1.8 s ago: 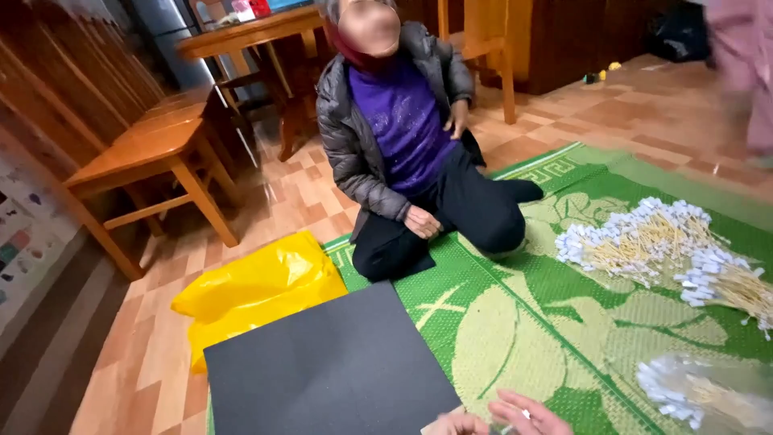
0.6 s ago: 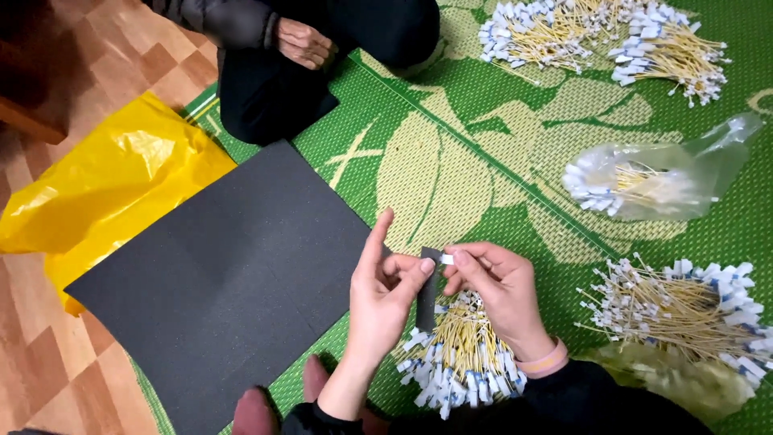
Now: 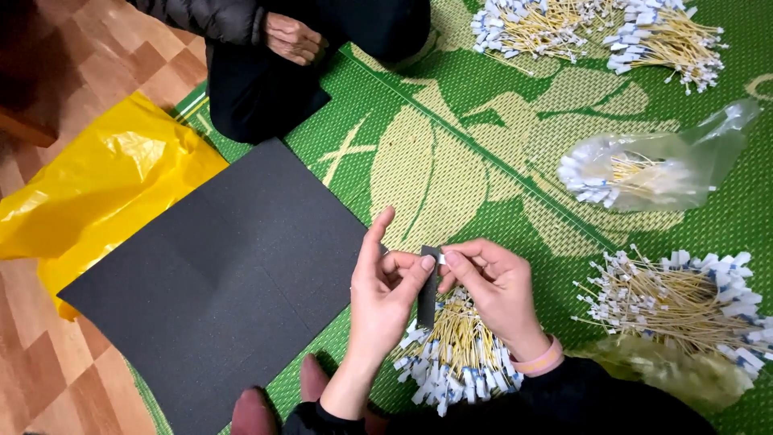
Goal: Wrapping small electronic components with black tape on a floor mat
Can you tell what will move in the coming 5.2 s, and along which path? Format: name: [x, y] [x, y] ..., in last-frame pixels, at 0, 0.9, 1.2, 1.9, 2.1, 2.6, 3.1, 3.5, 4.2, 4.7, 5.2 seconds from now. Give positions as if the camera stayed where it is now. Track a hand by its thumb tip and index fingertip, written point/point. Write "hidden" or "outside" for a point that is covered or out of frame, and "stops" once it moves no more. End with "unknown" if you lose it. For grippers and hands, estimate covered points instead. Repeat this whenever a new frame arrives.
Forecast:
yellow wire with white connector: [438, 259] [439, 259] [439, 260] [413, 257] [406, 254] [407, 255] [411, 271] [416, 275] [431, 268] [415, 271] [413, 275]
black foam tape strip: [428, 288] [425, 290] [424, 293] [417, 294] [428, 269] [427, 269] [417, 255] [409, 235] [411, 242] [421, 246] [417, 247]
left hand: [429, 262]/[386, 209] [429, 261]/[388, 212] [427, 262]/[389, 214] [421, 265]/[395, 222] [426, 283]/[397, 219] [404, 271]/[392, 235] [408, 245]/[398, 264] [414, 255]/[415, 260] [426, 266]/[417, 276] [431, 285]/[430, 261] [429, 288]/[427, 272]
right hand: [451, 257]/[441, 252] [452, 256]/[441, 251] [450, 258]/[439, 255] [442, 276]/[441, 268] [446, 268]/[448, 265] [444, 271]/[444, 261] [439, 281]/[433, 266] [437, 284]/[431, 272] [441, 270]/[434, 260] [447, 260]/[437, 254] [441, 274]/[434, 254]

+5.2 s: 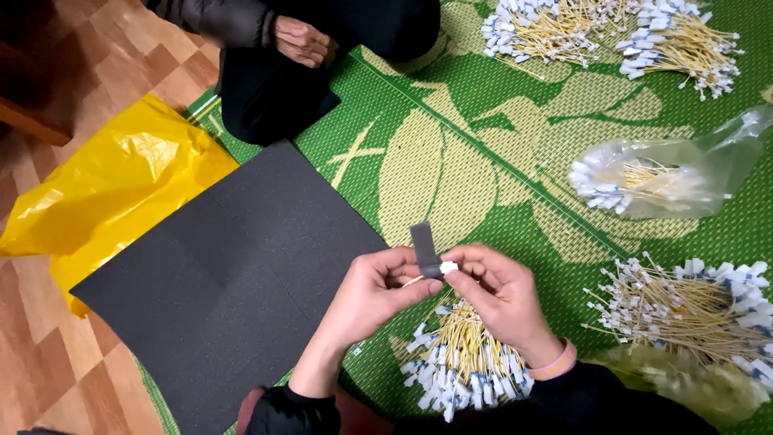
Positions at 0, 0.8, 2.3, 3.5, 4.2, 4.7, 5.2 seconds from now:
yellow wire with white connector: [419, 278] [414, 283] [400, 235] [398, 239] [399, 240] [385, 208] [329, 153]
black foam tape strip: [424, 250] [423, 261] [411, 224] [412, 232] [412, 237] [402, 199] [322, 127]
left hand: [435, 291]/[434, 276] [435, 296]/[422, 291] [396, 218]/[409, 214] [407, 246]/[405, 221] [409, 251]/[407, 233] [369, 230]/[371, 230] [331, 168]/[337, 165]
right hand: [447, 277]/[441, 257] [449, 279]/[440, 266] [429, 221]/[422, 224] [424, 234]/[420, 216] [423, 242]/[414, 225] [443, 221]/[448, 186] [455, 225]/[462, 189]

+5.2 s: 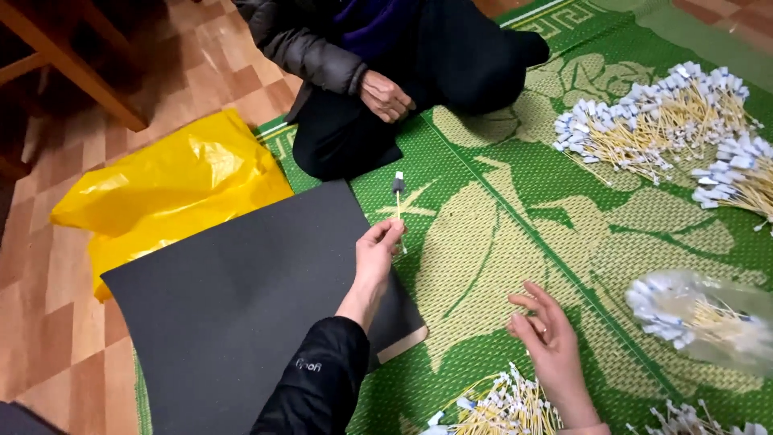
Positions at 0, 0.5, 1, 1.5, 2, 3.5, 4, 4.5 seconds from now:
yellow wire with white connector: [399, 210] [399, 203] [398, 201] [473, 109] stops
black foam tape strip: [399, 185] [402, 177] [401, 176] [469, 110] stops
yellow wire with white connector: hidden hidden hidden hidden [530, 376] [544, 361] [546, 360] [566, 354]
left hand: [398, 226]/[403, 223] [397, 213]/[403, 214] [397, 211]/[402, 211] [396, 218]/[402, 218] [459, 379]/[462, 380] [469, 161]/[462, 124] [480, 141]/[464, 98] [477, 150]/[463, 104]
right hand: [515, 318]/[527, 281] [512, 322]/[523, 284] [512, 325]/[525, 287] [519, 326]/[529, 289] [537, 365]/[543, 381] [554, 332]/[545, 320] [560, 330]/[549, 324] [590, 318]/[587, 312]

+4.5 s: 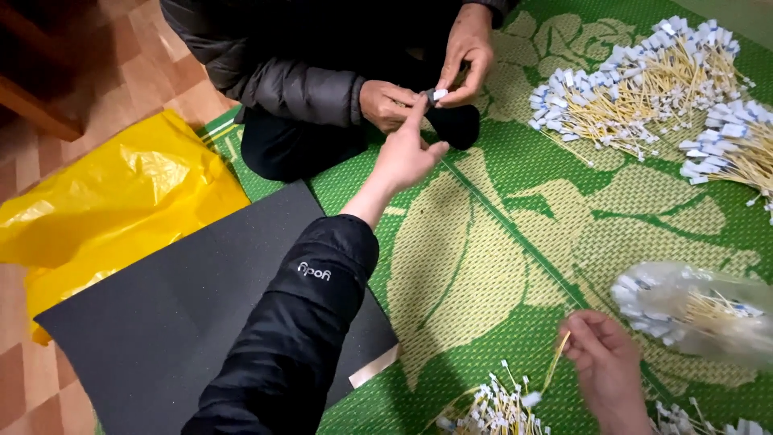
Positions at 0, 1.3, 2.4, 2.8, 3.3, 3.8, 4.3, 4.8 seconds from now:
yellow wire with white connector: [552, 365] [418, 352] [389, 349] [383, 350] [438, 319] [475, 311] [418, 334] [407, 337]
black foam tape strip: hidden hidden hidden hidden hidden [432, 326] [389, 393] [386, 420]
large black foam sheet: [211, 324] [211, 324] [211, 324] [211, 324] [187, 354] [184, 409] stops
left hand: [439, 146]/[419, 92] [426, 367]/[424, 370] [356, 397]/[363, 359] [359, 358]/[359, 350] [374, 256]/[380, 255] [411, 363]/[416, 334] [394, 373]/[393, 374] [398, 394]/[395, 365]
right hand: [575, 324]/[572, 316] [438, 396]/[433, 378] [410, 384]/[403, 393] [407, 382]/[399, 388] [447, 352]/[433, 361] [474, 343]/[455, 346] [445, 362]/[435, 379] [438, 377]/[432, 341]

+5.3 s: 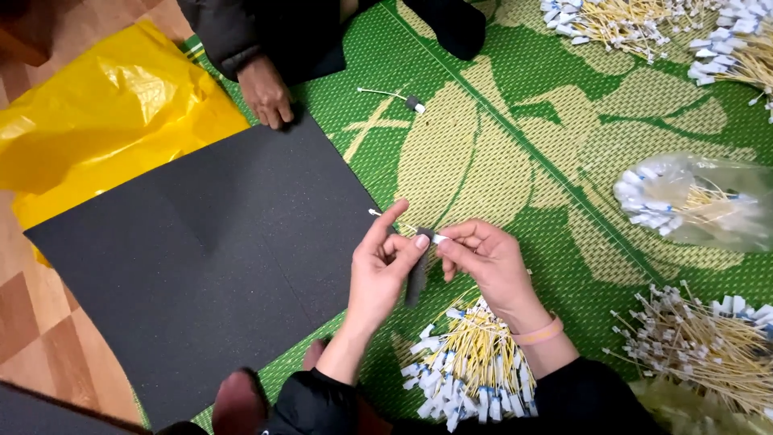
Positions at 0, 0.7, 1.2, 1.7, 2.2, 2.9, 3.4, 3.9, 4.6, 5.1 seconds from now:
yellow wire with white connector: [411, 227] [411, 228] [413, 227] [436, 208] [448, 228] [447, 231] [429, 223] [416, 223] [440, 242] [418, 245]
black foam tape strip: [418, 267] [421, 269] [420, 267] [429, 259] [437, 251] [434, 256] [429, 267] [437, 238] [433, 240] [422, 216]
left hand: [422, 243]/[401, 205] [422, 241]/[398, 205] [421, 239]/[398, 206] [443, 258]/[446, 232] [435, 235]/[416, 197] [437, 233]/[416, 195] [437, 223]/[420, 202] [442, 248]/[414, 189] [435, 229]/[416, 231] [427, 222]/[422, 235]
right hand: [443, 243]/[441, 232] [442, 243]/[441, 234] [441, 245]/[442, 234] [459, 232]/[461, 223] [457, 236]/[459, 226] [456, 238]/[456, 227] [447, 247]/[446, 235] [452, 238]/[451, 230] [447, 247]/[444, 232] [445, 251]/[441, 235]

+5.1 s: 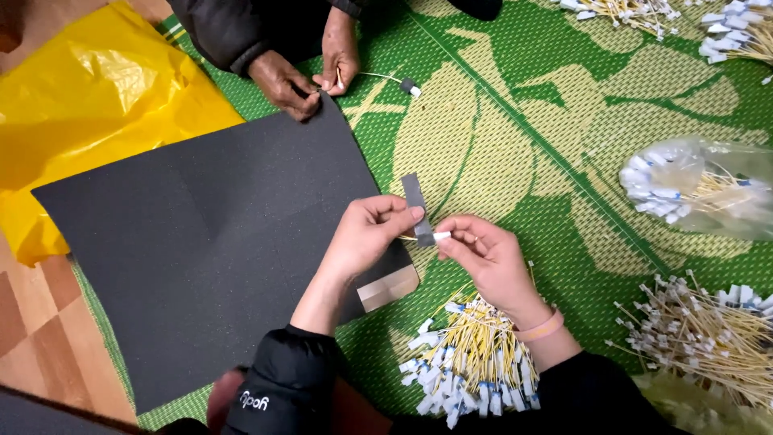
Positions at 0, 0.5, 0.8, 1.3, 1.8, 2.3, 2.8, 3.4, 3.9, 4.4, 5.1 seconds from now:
yellow wire with white connector: [413, 238] [420, 237] [436, 233] [438, 238] [432, 235] [434, 233] [428, 236] [408, 262] [432, 272] [432, 279] [432, 270]
black foam tape strip: [417, 208] [419, 210] [430, 222] [423, 214] [420, 215] [422, 218] [416, 225] [438, 242] [458, 256] [460, 267] [460, 264]
left hand: [423, 214]/[418, 228] [423, 221]/[420, 231] [430, 239]/[432, 236] [432, 248]/[423, 248] [433, 251]/[415, 247] [433, 256]/[422, 234] [414, 251]/[422, 227] [384, 252]/[384, 244] [397, 244]/[387, 228] [384, 215]/[384, 215] [378, 211]/[381, 218]
right hand: [441, 244]/[437, 227] [444, 237]/[438, 230] [447, 233]/[440, 229] [441, 248]/[438, 226] [443, 241]/[442, 218] [444, 245]/[443, 227] [439, 247]/[433, 222] [456, 240]/[455, 232] [473, 241]/[467, 242] stops

